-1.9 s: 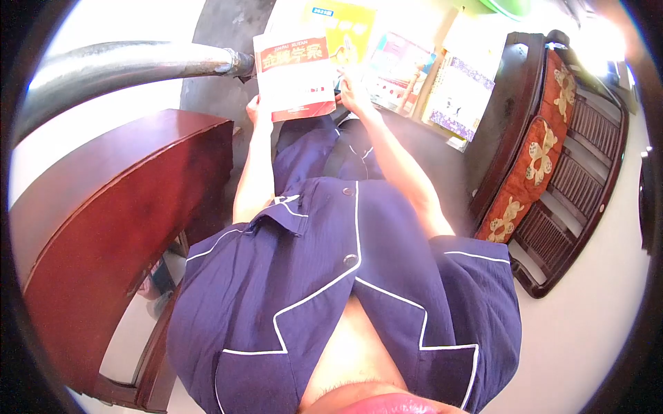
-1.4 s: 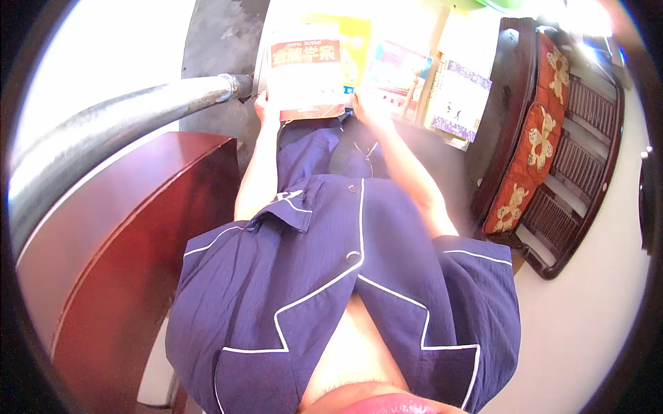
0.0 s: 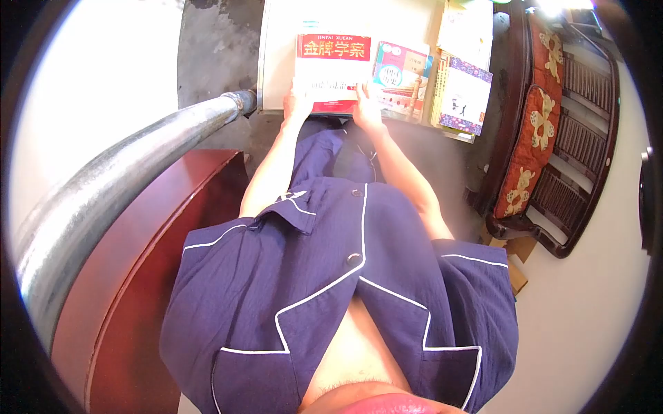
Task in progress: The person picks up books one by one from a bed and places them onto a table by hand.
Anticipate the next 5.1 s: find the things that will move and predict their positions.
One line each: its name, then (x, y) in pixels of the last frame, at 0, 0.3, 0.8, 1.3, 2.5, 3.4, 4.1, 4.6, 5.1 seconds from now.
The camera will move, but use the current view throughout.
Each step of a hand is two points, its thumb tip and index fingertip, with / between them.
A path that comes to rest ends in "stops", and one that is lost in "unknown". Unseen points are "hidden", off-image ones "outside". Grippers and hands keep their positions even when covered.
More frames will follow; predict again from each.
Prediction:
left hand: (307, 86)/(302, 81) (325, 98)/(324, 83) (337, 99)/(341, 82) (412, 169)/(421, 163) (458, 281)/(457, 278) (434, 317)/(432, 314) (419, 329)/(418, 326) (412, 326)/(411, 323) (407, 319)/(407, 318)
right hand: (355, 103)/(358, 83) (340, 109)/(343, 91) (361, 110)/(362, 94) (417, 207)/(418, 201) (444, 280)/(442, 278) (425, 312)/(424, 309) (415, 327)/(414, 325) (407, 326)/(406, 324) (405, 322)/(404, 320)

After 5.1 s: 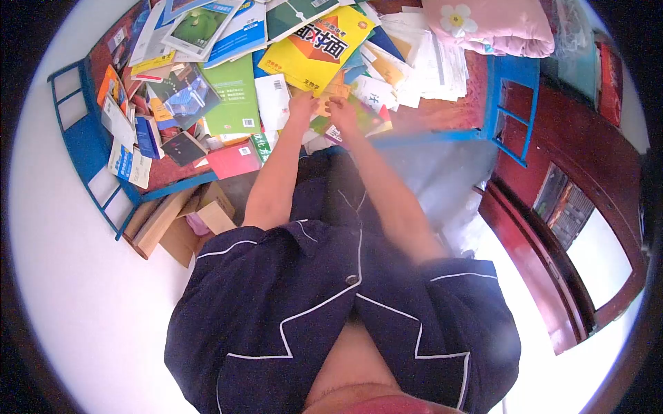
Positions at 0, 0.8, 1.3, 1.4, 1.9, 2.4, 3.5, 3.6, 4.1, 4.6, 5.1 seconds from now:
yellow covered book stack: (317, 49) (331, 53) (344, 70) (347, 72) (332, 101) (355, 150) (406, 283) (405, 284) (431, 295) (439, 304) (443, 309)
left hand: (312, 94)/(315, 97) (331, 93)/(333, 96) (282, 99)/(284, 104) (282, 93)/(292, 97) (302, 122)/(303, 118) (324, 159)/(325, 155) (411, 275)/(405, 269) (412, 275)/(408, 268) (438, 284)/(437, 278) (447, 293)/(446, 287) (451, 301)/(451, 295)
right hand: (330, 104)/(330, 101) (343, 85)/(348, 78) (369, 107)/(368, 92) (375, 108)/(372, 96) (358, 127)/(361, 117) (372, 169)/(366, 167) (389, 289)/(386, 285) (390, 290)/(387, 287) (416, 299)/(412, 297) (428, 309)/(426, 307) (434, 312)/(430, 311)

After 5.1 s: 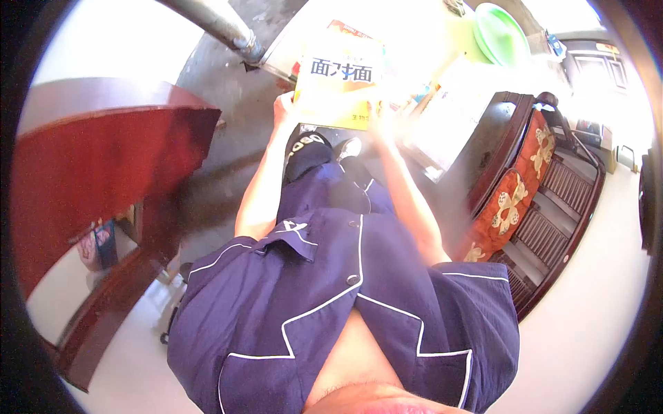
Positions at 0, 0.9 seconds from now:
yellow covered book stack: (339, 82) (345, 47)
left hand: (305, 93)/(299, 100) (309, 45)/(306, 47)
right hand: (370, 103)/(378, 99) (353, 86)/(363, 76)

